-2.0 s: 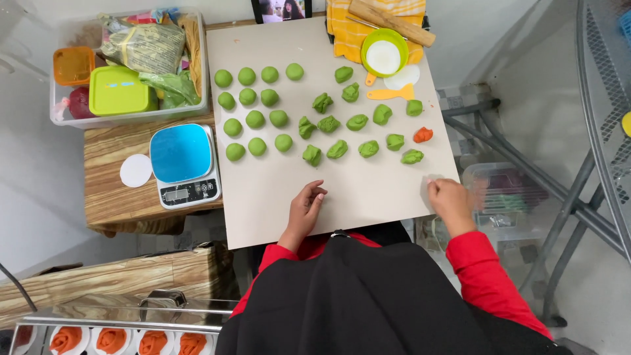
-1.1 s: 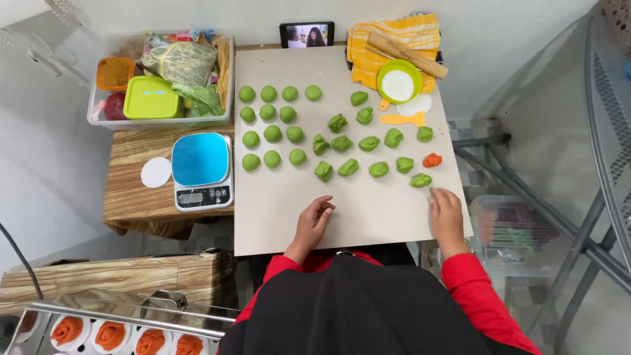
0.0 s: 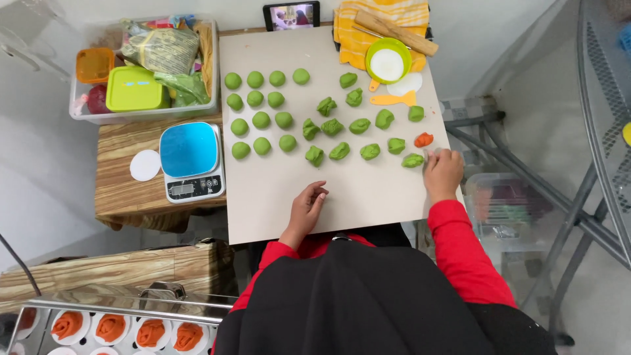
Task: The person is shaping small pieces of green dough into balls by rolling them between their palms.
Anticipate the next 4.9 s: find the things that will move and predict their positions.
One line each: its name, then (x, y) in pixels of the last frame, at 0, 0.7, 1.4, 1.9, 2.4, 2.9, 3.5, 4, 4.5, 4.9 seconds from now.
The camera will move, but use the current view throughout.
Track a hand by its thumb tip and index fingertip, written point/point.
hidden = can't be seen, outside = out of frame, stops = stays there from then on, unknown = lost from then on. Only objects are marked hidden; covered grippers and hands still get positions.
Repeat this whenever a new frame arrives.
smooth green dough ball: hidden hidden hidden hidden (431, 185) hidden hidden hidden hidden (443, 175)
left hand: (321, 194)/(325, 183) (323, 194)/(326, 182) (323, 193)/(326, 182) (322, 193)/(325, 181) (292, 183)/(290, 171) (279, 175)/(273, 164) stops
right hand: (431, 154)/(439, 161) (438, 168)/(446, 170) (412, 192)/(417, 182) (437, 159)/(445, 145) (420, 179)/(431, 182) (429, 172)/(436, 179) (432, 166)/(436, 169) (417, 190)/(427, 193) (439, 137)/(446, 143) (437, 170)/(442, 169)

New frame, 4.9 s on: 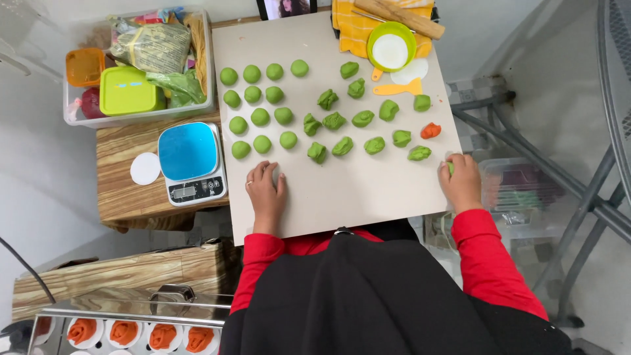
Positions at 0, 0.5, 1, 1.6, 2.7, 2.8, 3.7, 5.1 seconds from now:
smooth green dough ball: (451, 169) hidden hidden hidden (447, 157) (449, 154) hidden hidden
right hand: (444, 164)/(450, 162) (432, 175)/(442, 174) (446, 139)/(454, 147) (445, 141)/(455, 159) (438, 154)/(444, 154) (440, 150)/(447, 152) (443, 135)/(445, 137) (440, 173)/(448, 175)

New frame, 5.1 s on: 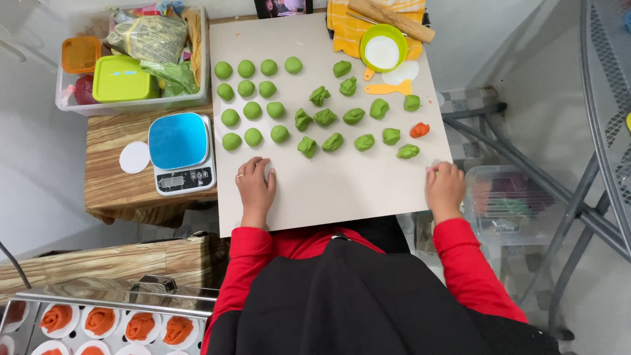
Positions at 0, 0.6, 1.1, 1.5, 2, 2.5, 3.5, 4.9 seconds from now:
smooth green dough ball: hidden hidden hidden hidden (438, 177) (437, 179) (435, 182) (288, 89)
right hand: (428, 171)/(436, 173) (431, 161)/(437, 174) (430, 165)/(436, 171) (423, 166)/(428, 178) (429, 172)/(437, 177) (428, 160)/(433, 174) (429, 187)/(431, 172) (299, 167)/(299, 162)

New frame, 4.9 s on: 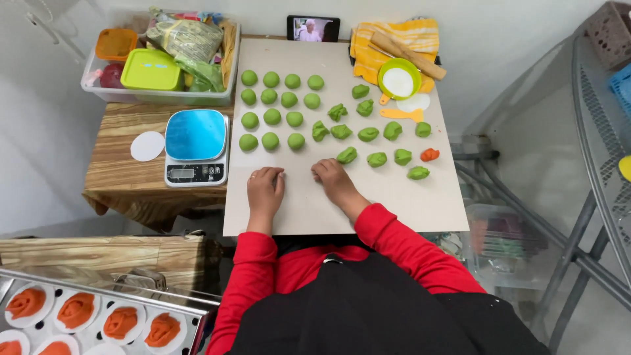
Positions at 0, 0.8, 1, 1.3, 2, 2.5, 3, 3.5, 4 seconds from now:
green dough piece: hidden (339, 170) (333, 175) (330, 180) stops
left hand: (279, 174)/(282, 172) (345, 179)/(336, 162) (335, 181)/(329, 176) (327, 184)/(331, 178) (339, 185)/(332, 162) (325, 183)/(333, 173) (340, 186)/(339, 178) (331, 187)/(334, 170) (346, 187)/(333, 167)
right hand: (312, 177)/(313, 172) (348, 167)/(341, 157) (343, 170)/(330, 167) (332, 178)/(323, 178) (338, 178)/(330, 174) (332, 188)/(329, 167) (338, 175)/(333, 173) (334, 179)/(329, 163) (339, 180)/(332, 164)

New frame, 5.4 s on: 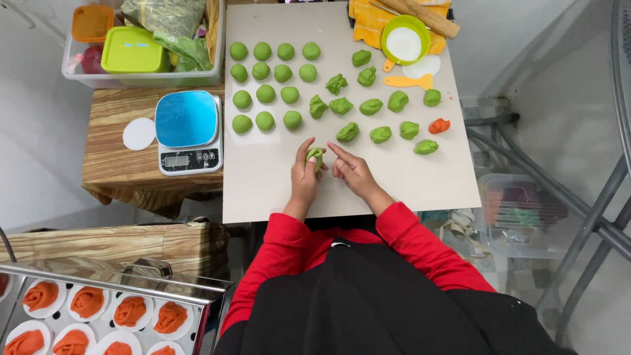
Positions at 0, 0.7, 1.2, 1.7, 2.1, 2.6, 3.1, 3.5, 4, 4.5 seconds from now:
green dough piece: (314, 158) (310, 164) (308, 161) (307, 160) (305, 165) (326, 165) (339, 178) (348, 187) hidden hidden
left hand: (309, 159)/(312, 141) (304, 155)/(315, 163) (309, 156)/(314, 145) (315, 154)/(316, 150) (295, 151)/(308, 152) (316, 158)/(326, 158) (299, 169)/(290, 134) (282, 156)/(274, 138) stops
right hand: (339, 161)/(328, 145) (335, 159)/(325, 153) (332, 161)/(324, 154) (331, 161)/(323, 156) (329, 162)/(324, 161) (332, 146)/(327, 131) (354, 163)/(360, 182) (334, 185)/(345, 184) (314, 154)/(323, 152) (338, 183)/(355, 187)

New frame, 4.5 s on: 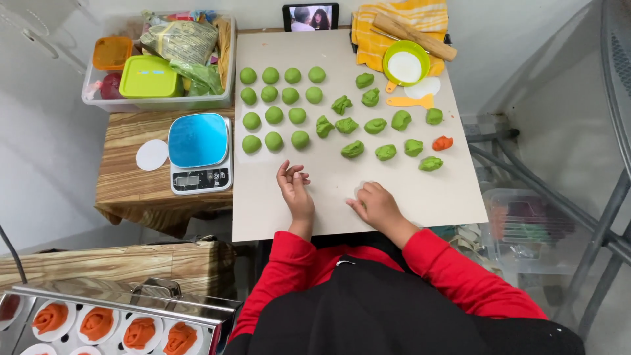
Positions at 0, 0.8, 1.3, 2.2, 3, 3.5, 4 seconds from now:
left hand: (295, 175)/(286, 163) (293, 175)/(287, 164) (294, 174)/(289, 163) (299, 174)/(296, 164) (352, 197)/(344, 182) (349, 193)/(345, 183) (346, 191)/(344, 181)
right hand: (348, 201)/(364, 205) (343, 205)/(360, 213) (338, 198)/(350, 199) (327, 212)/(333, 212) (344, 184)/(343, 183) outside (482, 285)/(463, 276)

